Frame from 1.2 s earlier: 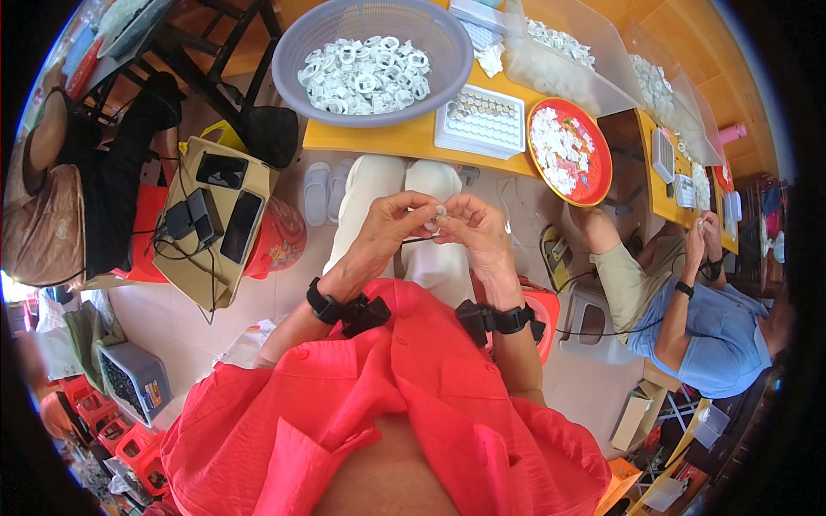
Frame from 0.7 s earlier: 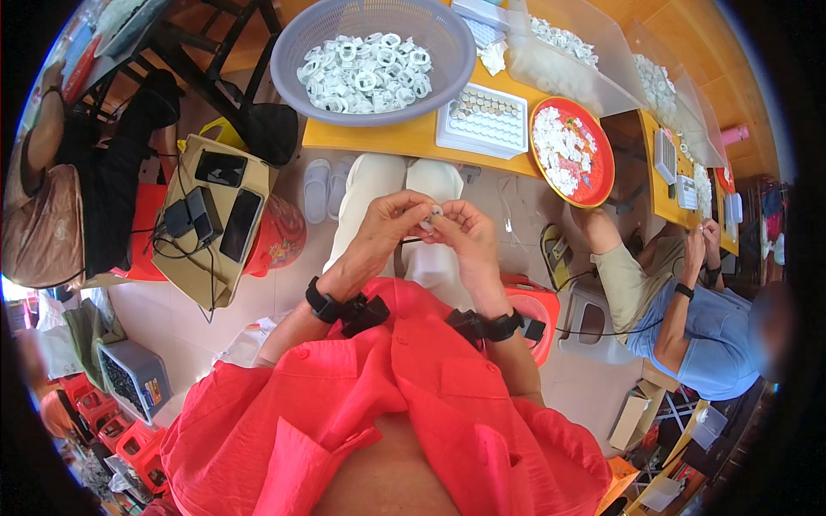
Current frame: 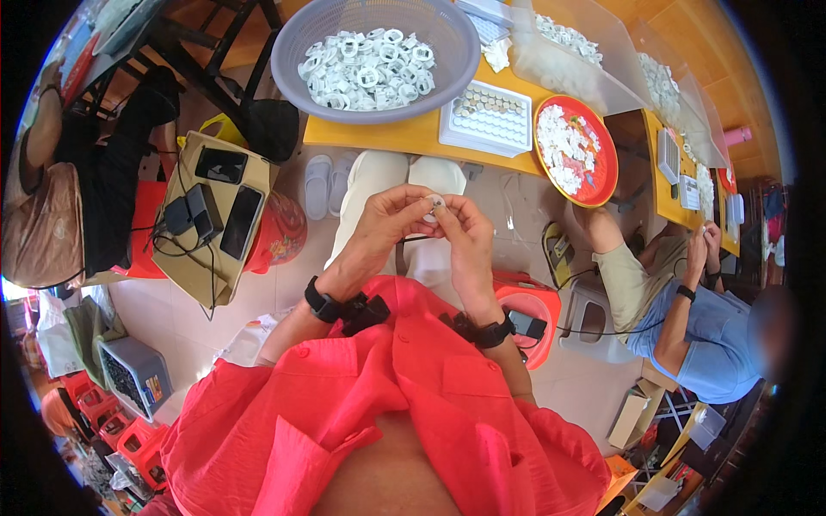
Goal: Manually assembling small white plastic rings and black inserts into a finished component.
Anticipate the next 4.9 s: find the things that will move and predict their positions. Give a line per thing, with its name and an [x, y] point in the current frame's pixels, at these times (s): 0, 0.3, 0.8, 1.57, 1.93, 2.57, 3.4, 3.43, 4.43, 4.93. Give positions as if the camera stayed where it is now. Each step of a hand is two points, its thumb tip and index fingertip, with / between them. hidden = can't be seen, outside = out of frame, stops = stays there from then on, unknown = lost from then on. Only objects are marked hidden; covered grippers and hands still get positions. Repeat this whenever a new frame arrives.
right hand: [440, 209]/[436, 205] [437, 208]/[432, 205] [433, 207]/[429, 205] [434, 206]/[430, 203] [430, 211]/[426, 204] [431, 212]/[430, 206] [452, 201]/[458, 195] [452, 201]/[459, 195] [573, 172]/[575, 168] [562, 165]/[561, 156]

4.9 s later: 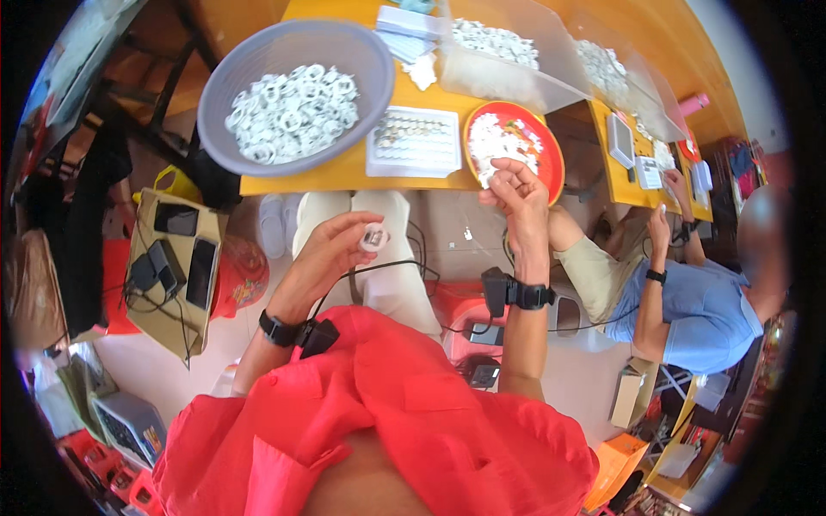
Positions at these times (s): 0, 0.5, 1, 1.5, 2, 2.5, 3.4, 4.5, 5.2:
small white plastic cover: [489, 182] [374, 229] [371, 229] [372, 234] [373, 232] [375, 230] [373, 228] [376, 231] [366, 228]
left hand: [360, 224]/[376, 220] [355, 217]/[374, 217] [356, 218]/[372, 214] [360, 223]/[374, 217] [367, 227]/[378, 218] [368, 230]/[375, 222] [363, 227]/[367, 220] [369, 242]/[370, 220] [358, 238]/[366, 221]
right hand: [497, 178]/[496, 168] [384, 235]/[380, 224] [380, 235]/[380, 224] [380, 237]/[381, 230] [381, 236]/[383, 230] [383, 234]/[386, 226] [378, 235]/[380, 223] [383, 238]/[382, 224] [374, 235]/[379, 232]

